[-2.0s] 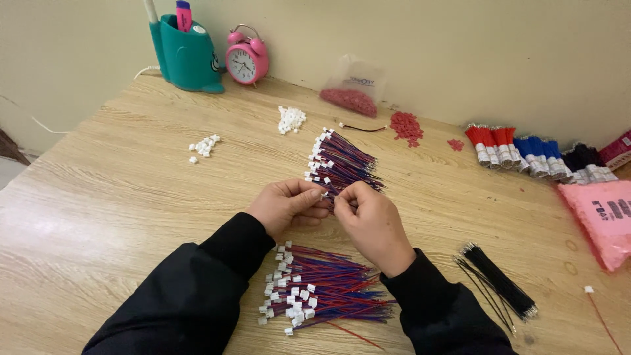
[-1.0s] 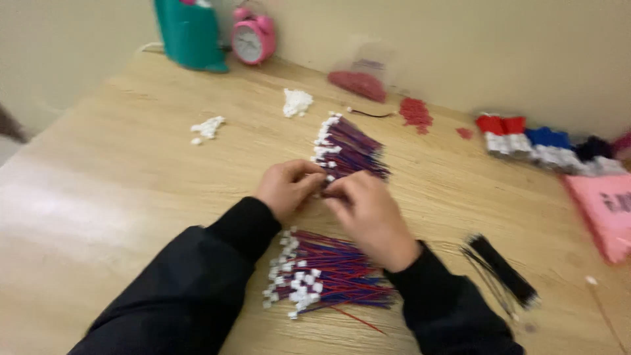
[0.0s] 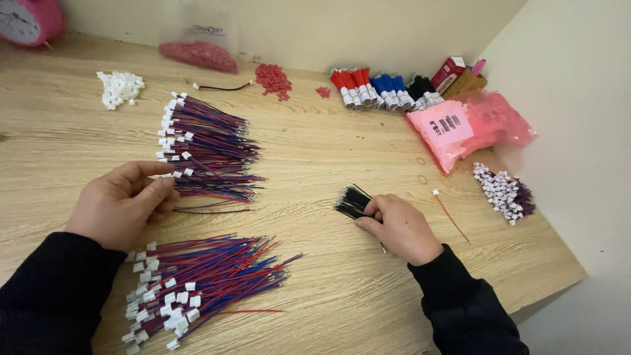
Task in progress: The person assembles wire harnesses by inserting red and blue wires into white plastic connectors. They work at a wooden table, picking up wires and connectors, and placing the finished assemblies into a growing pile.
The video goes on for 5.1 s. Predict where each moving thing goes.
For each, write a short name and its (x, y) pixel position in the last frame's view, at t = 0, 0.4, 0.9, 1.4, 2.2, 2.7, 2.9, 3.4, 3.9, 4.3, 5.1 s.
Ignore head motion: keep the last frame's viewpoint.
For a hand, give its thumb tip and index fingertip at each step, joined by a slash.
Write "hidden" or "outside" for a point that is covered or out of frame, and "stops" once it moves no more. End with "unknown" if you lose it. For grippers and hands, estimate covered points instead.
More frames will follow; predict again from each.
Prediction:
small bunch of black wires: (360, 212) (354, 215) (360, 218) (365, 223) (365, 223) (365, 223) (365, 223) (365, 223) (363, 224) (354, 222) (393, 188)
red and blue wire harness with white connector: (201, 209) (197, 210) (203, 209) (207, 209) (205, 209) (205, 210) (204, 210) (201, 210) (202, 211) (198, 215) (180, 212)
left hand: (169, 181)/(174, 172) (171, 182)/(176, 175) (172, 183)/(177, 177) (171, 182)/(178, 179) (173, 184)/(179, 180) (172, 184)/(179, 180) (172, 184)/(179, 180) (175, 185)/(180, 183) (175, 184)/(181, 182) (176, 187)/(181, 181) (161, 183)/(161, 171)
right hand: (358, 221)/(368, 220) (354, 222)/(363, 222) (373, 212)/(364, 207) (384, 216)/(371, 220) (377, 215)/(375, 219) (379, 208)/(380, 204) (382, 203)/(383, 196) (374, 201)/(379, 209) (362, 231)/(368, 218) (360, 227)/(367, 218) (392, 184)/(382, 178)

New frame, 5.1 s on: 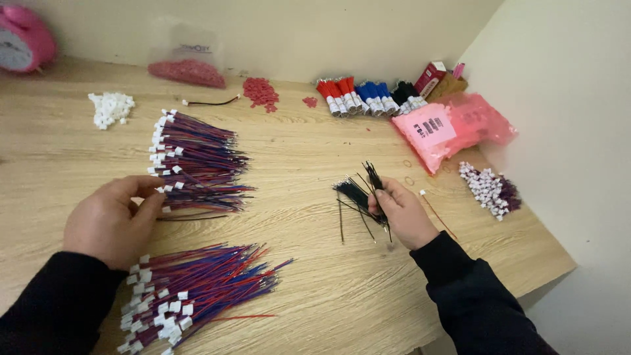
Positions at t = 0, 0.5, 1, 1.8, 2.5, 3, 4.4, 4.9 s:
small bunch of black wires: (378, 194) (392, 165) (375, 165) (338, 182) (307, 199) (301, 198) (289, 176) (213, 196)
left hand: (160, 196)/(159, 185) (288, 257)/(283, 227) (297, 262)/(296, 226) (306, 266)/(292, 285) (295, 248)/(292, 270) (280, 253)/(282, 247) (154, 191)/(156, 178) (156, 229)/(157, 217)
right hand: (378, 192)/(369, 186) (390, 149)/(375, 156) (361, 157)/(350, 143) (315, 170)/(310, 164) (302, 178)/(287, 164) (279, 196)/(263, 196) (291, 163)/(284, 166) (200, 202)/(196, 195)

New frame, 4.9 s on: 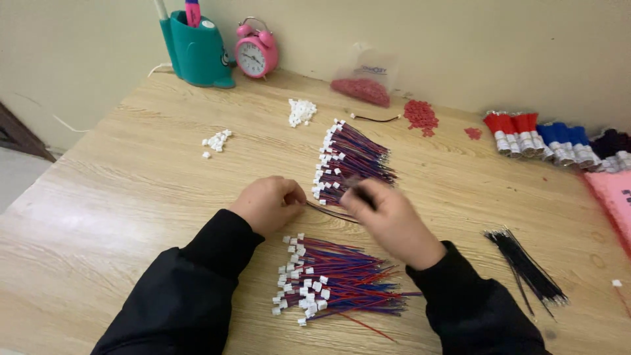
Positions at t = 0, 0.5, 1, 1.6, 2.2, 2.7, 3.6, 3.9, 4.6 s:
small bunch of black wires: (366, 197) (358, 199) (356, 205) (362, 203) (359, 205) (354, 207) (345, 227) (363, 215) (353, 207)
red and blue wire harness with white connector: hidden hidden (324, 239) (335, 208) (337, 210) (335, 212) (339, 205) hidden hidden
red and blue wire harness with white connector: hidden hidden hidden hidden hidden hidden (323, 234) (336, 219) (339, 215)
left hand: (300, 209)/(303, 200) (312, 203)/(315, 192) (308, 236)/(308, 230) (323, 210)/(325, 201) (327, 210)/(329, 201) (330, 213)/(332, 204) (313, 193)/(314, 186) (319, 201)/(321, 202) (333, 212)/(333, 206)
right hand: (345, 198)/(343, 191) (348, 203)/(350, 196) (343, 210)/(342, 210) (344, 207)/(342, 208) (345, 207)/(346, 214) (343, 209)/(344, 214) (340, 236)/(351, 231) (357, 222)/(361, 218) (349, 209)/(345, 213)

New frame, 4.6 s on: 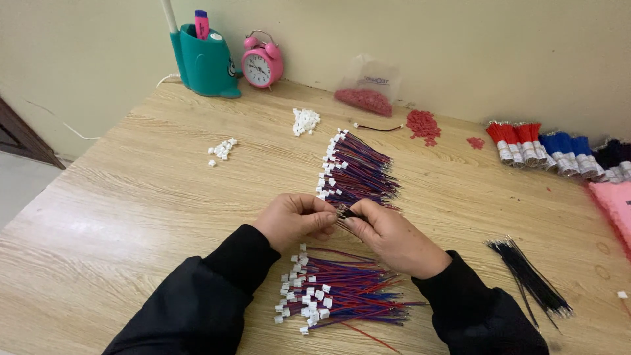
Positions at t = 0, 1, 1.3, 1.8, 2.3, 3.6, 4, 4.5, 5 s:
small bunch of black wires: (355, 216) (364, 209) (364, 209) (362, 212) (359, 212) (362, 218) (369, 209) stops
red and blue wire harness with white connector: hidden hidden hidden hidden hidden (342, 220) (350, 222) (346, 220) (354, 236)
left hand: (335, 220)/(335, 214) (330, 212)/(335, 202) (331, 213)/(334, 202) (332, 215)/(336, 202) (333, 218)/(338, 207) (330, 210)/(334, 205) (330, 207)/(334, 207) (330, 211)/(332, 209) (332, 213)/(334, 214)
right hand: (351, 218)/(347, 222) (346, 209)/(346, 214) (351, 212)/(353, 217) (353, 215)/(353, 219) (349, 217)/(349, 220) (358, 227)/(358, 217) (359, 211)/(353, 210) (351, 222)/(351, 215) (353, 210)/(354, 221)

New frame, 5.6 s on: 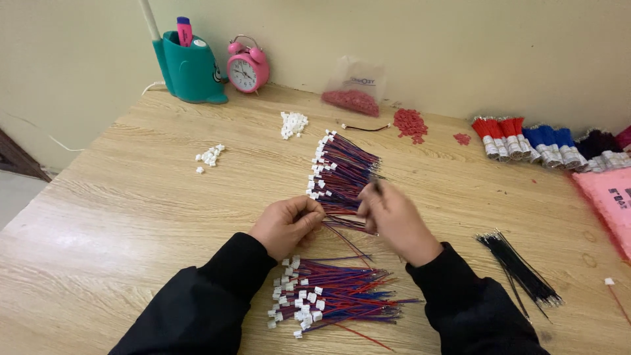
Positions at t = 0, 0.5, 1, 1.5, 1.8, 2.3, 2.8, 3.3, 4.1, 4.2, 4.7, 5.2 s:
small bunch of black wires: (376, 192) (347, 212) (354, 210) (354, 214) (353, 215) (349, 218) (378, 191) (431, 188) (335, 243) (335, 245) (348, 229) (348, 216)
red and blue wire harness with white connector: (345, 238) (343, 237) (333, 214) (332, 218) (332, 219) (332, 220) (349, 224) (348, 223) (337, 220) (337, 220) hidden hidden
red and blue wire harness with white connector: hidden hidden hidden hidden hidden hidden hidden hidden (317, 259) (316, 259) (329, 235) (337, 232)
left hand: (321, 216)/(324, 216) (324, 218)/(327, 218) (321, 212)/(328, 204) (320, 217)/(327, 211) (322, 218)/(327, 211) (324, 220)/(329, 215) (319, 213)/(325, 206) (316, 213)/(320, 203) (303, 251)/(302, 240) (303, 250)/(302, 239) (316, 230)/(322, 225) (323, 222)/(326, 218)
right hand: (366, 191)/(360, 201) (338, 216)/(336, 212) (344, 214)/(339, 212) (343, 219)/(342, 217) (341, 221)/(343, 219) (341, 225)/(340, 223) (365, 191)/(363, 191) (426, 175)/(416, 181) (323, 251)/(326, 244) (328, 256)/(333, 248) (344, 240)/(348, 232) (343, 220)/(337, 227)

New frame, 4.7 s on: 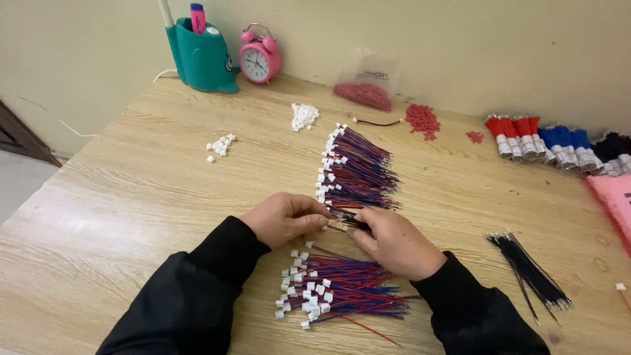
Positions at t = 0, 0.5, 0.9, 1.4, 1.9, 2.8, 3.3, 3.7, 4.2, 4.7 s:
small bunch of black wires: (357, 223) (357, 210) (365, 210) (370, 202) (359, 207) (354, 210) (361, 207) (342, 240) (355, 218) (351, 210)
red and blue wire harness with white connector: (337, 228) (346, 225) (348, 228) (345, 214) (342, 212) (340, 212) (340, 213) (354, 215) hidden hidden
red and blue wire harness with white connector: (335, 254) (335, 254) (335, 254) (335, 254) (335, 254) (335, 254) (335, 254) (331, 250) (343, 226) (348, 228)
left hand: (325, 223)/(330, 218) (332, 215)/(335, 211) (332, 214)/(335, 211) (328, 211)/(334, 206) (328, 208)/(333, 206) (332, 211)/(336, 211) (327, 205)/(328, 187) (323, 202)/(328, 196) (328, 213)/(331, 212) (334, 211)/(335, 205)
right hand: (353, 233)/(356, 226) (352, 213)/(346, 220) (346, 212)/(345, 212) (362, 204)/(363, 199) (352, 213)/(352, 207) (347, 217)/(346, 213) (355, 219)/(349, 221) (338, 247)/(342, 244) (351, 229)/(359, 226) (351, 213)/(346, 219)

